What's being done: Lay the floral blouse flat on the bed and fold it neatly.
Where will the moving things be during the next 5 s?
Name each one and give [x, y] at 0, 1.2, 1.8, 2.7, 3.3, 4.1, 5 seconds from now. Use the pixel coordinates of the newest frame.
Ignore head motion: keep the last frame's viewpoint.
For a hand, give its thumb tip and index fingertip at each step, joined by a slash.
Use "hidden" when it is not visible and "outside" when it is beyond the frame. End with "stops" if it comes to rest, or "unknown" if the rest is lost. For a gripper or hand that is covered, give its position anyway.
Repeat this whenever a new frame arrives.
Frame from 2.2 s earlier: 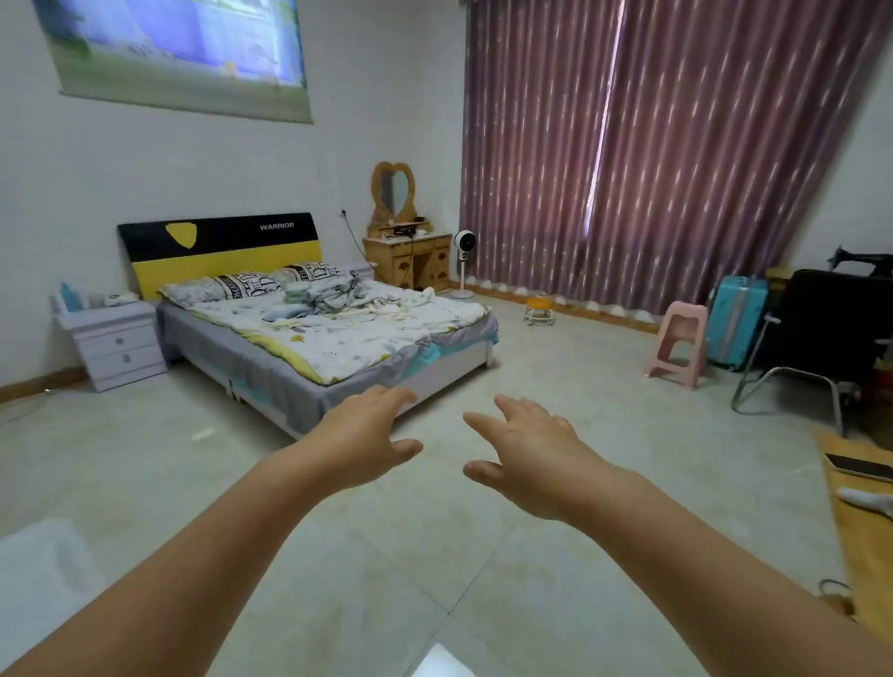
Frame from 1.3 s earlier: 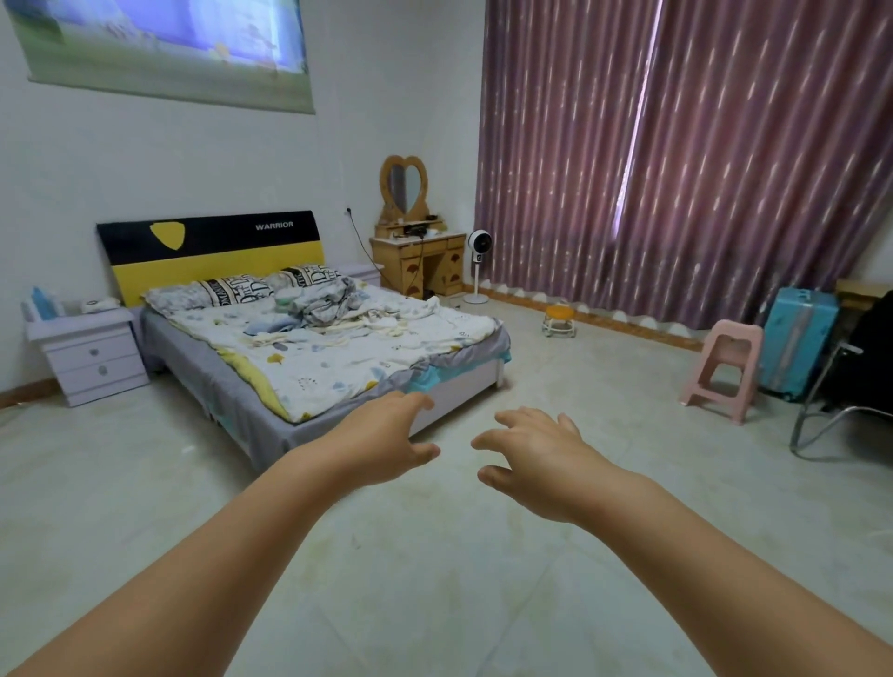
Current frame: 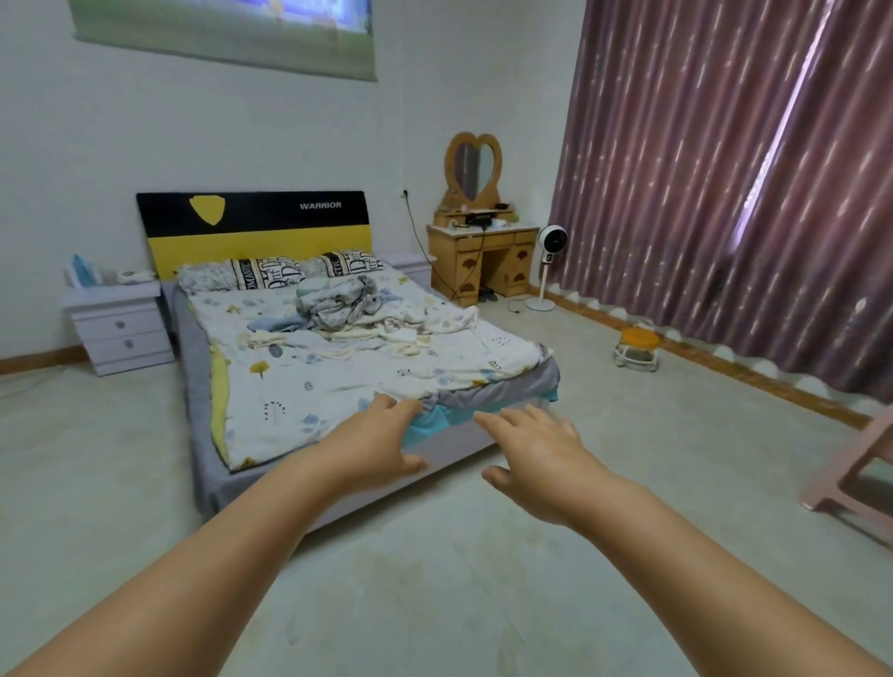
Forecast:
left hand: [432, 457]/[427, 397] [490, 327]/[474, 305] [454, 292]/[437, 281] [407, 275]/[395, 272] [379, 276]/[370, 275] [345, 291]/[338, 289] [341, 292]/[345, 283]
right hand: [478, 460]/[474, 401] [511, 319]/[498, 296] [471, 293]/[464, 286] [426, 270]/[421, 270] [402, 267]/[399, 269] [366, 279]/[359, 269] [361, 294]/[357, 292]

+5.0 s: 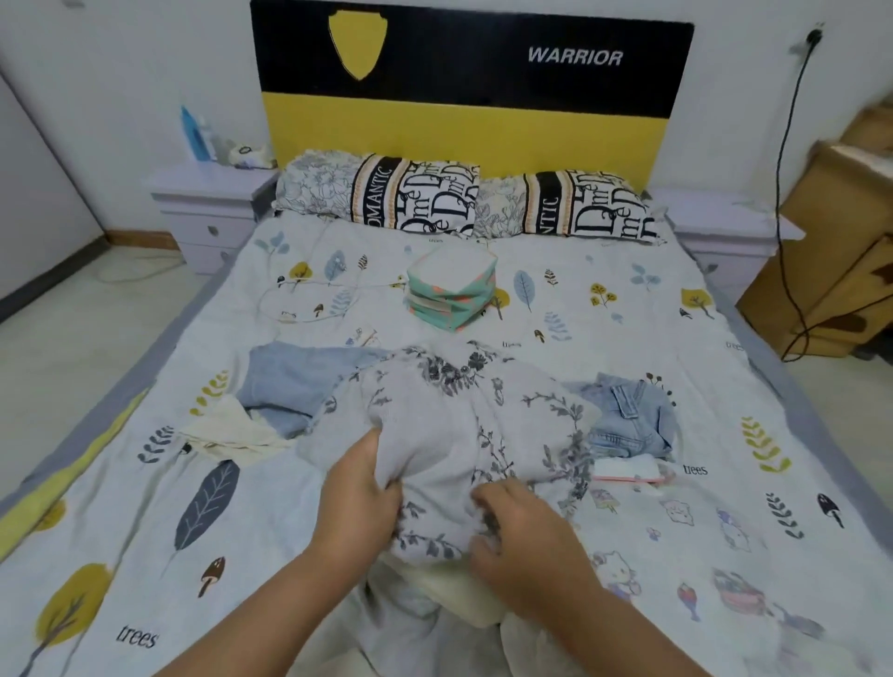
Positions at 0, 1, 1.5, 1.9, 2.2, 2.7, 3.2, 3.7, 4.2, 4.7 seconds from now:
grey floral-print garment: [453, 444] [552, 471] outside outside outside outside outside outside outside outside
right hand: [472, 522]/[466, 483] [761, 534]/[702, 422] unknown

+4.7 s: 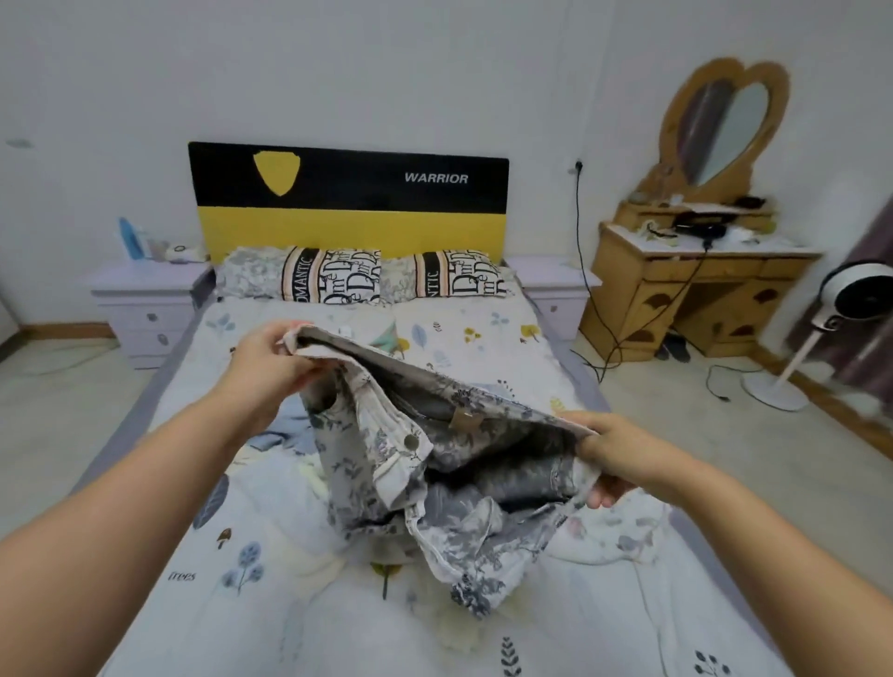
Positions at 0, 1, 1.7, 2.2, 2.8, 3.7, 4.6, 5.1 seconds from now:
grey floral-print garment: [440, 468] [539, 440] [645, 558] [661, 631] [658, 619] [682, 642] [669, 640] [651, 626]
left hand: [314, 369]/[320, 334] [437, 232]/[431, 261] [610, 437]/[606, 444] [613, 545]/[602, 542] [605, 541]/[597, 549] [672, 554]/[677, 554] [647, 572]/[652, 566] [593, 541]/[578, 517]
right hand: [591, 451]/[544, 433] [807, 344]/[778, 358] [796, 566]/[789, 582] [737, 649]/[765, 670] [683, 576]/[701, 592] [725, 603]/[721, 604] [682, 580]/[706, 582] [708, 570]/[723, 570]

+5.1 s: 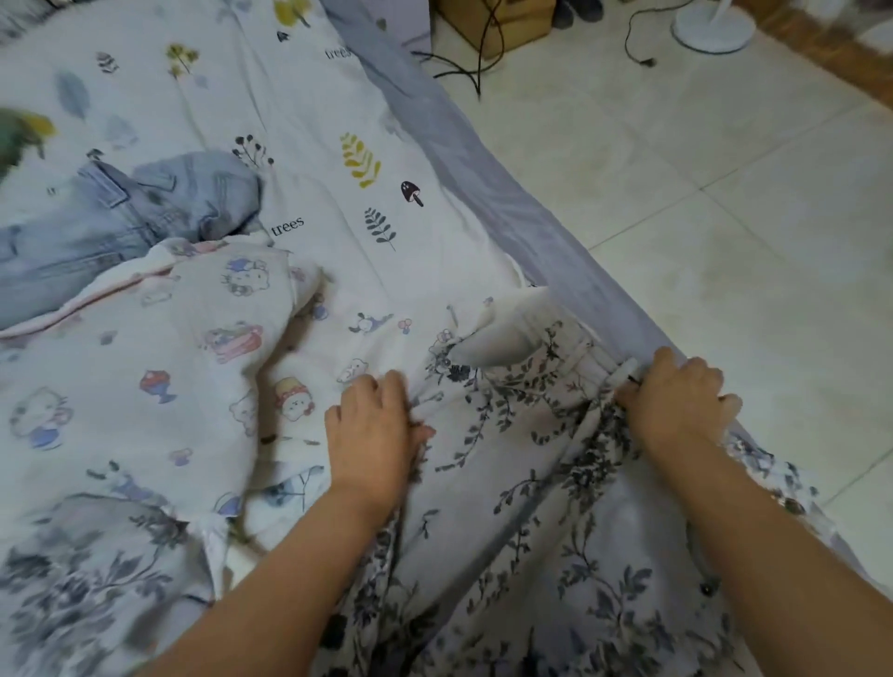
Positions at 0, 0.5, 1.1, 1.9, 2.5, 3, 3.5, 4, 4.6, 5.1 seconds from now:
grey floral-print garment: [537, 530] [449, 598] [354, 660] outside outside outside outside outside outside outside
left hand: [423, 414]/[391, 379] [346, 496]/[365, 480] outside outside outside outside outside outside outside outside
right hand: [633, 379]/[659, 369] [505, 473]/[502, 431] outside outside outside [145, 526]/[158, 484] [166, 480]/[161, 461] outside outside outside

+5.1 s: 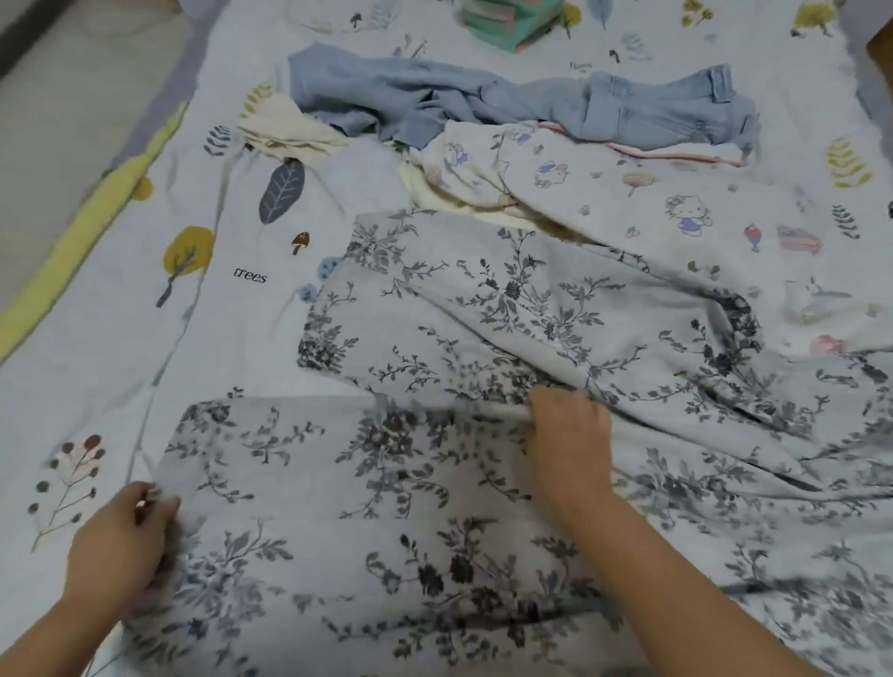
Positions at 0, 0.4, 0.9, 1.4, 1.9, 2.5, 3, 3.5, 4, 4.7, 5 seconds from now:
grey floral-print garment: [558, 475] [566, 448] [527, 412] [508, 418] [499, 410] [563, 434] [625, 462] [684, 484] [759, 527] [814, 519] [749, 478]
left hand: [170, 499]/[159, 504] [307, 403]/[290, 383] [243, 313]/[245, 333] [254, 315]/[242, 324] [301, 284]/[274, 258] [478, 440]/[484, 430] [772, 570]/[766, 556] [838, 667]/[818, 599] outside [879, 548]/[840, 552] [815, 386]/[793, 385]
right hand: [539, 412]/[527, 401] [554, 449]/[556, 413] [561, 318]/[563, 325] [560, 310]/[554, 284] [487, 329]/[502, 283] [590, 465]/[575, 437] outside/[889, 580] outside outside outside outside

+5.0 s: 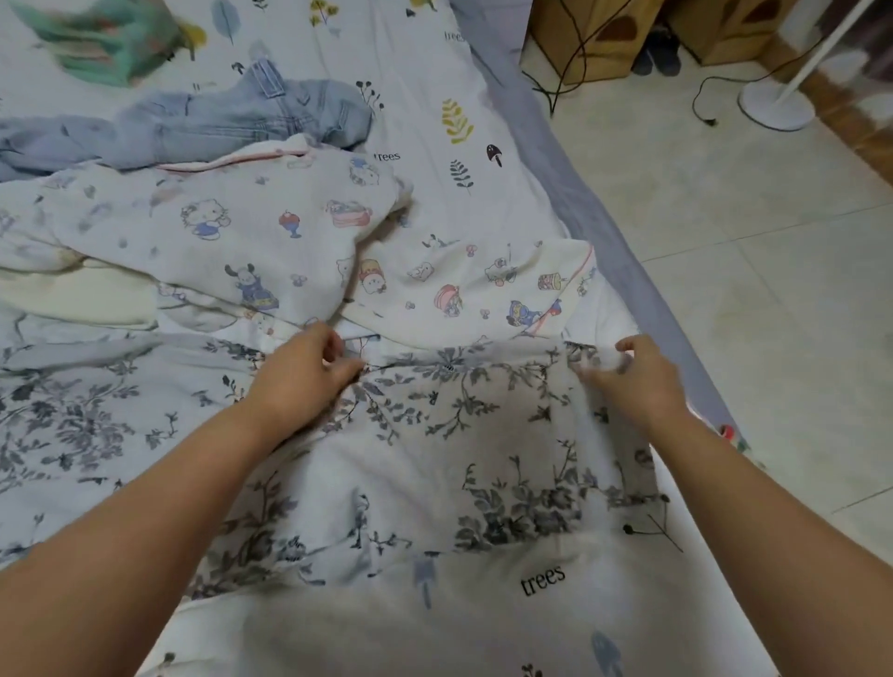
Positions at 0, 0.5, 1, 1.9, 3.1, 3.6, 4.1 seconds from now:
grey floral-print garment: [328, 468] [316, 460] [328, 457] [354, 455] [195, 495] [91, 490] [69, 468]
left hand: [364, 352]/[344, 360] [313, 418]/[303, 400] [326, 354]/[323, 336] [436, 429]/[433, 378] [138, 542]/[119, 517] outside/[3, 560] outside
right hand: [573, 367]/[610, 350] [574, 398]/[599, 413] [581, 402]/[612, 408] [509, 421]/[528, 374] [206, 542]/[191, 507] [117, 419]/[122, 423] [148, 333]/[162, 345]

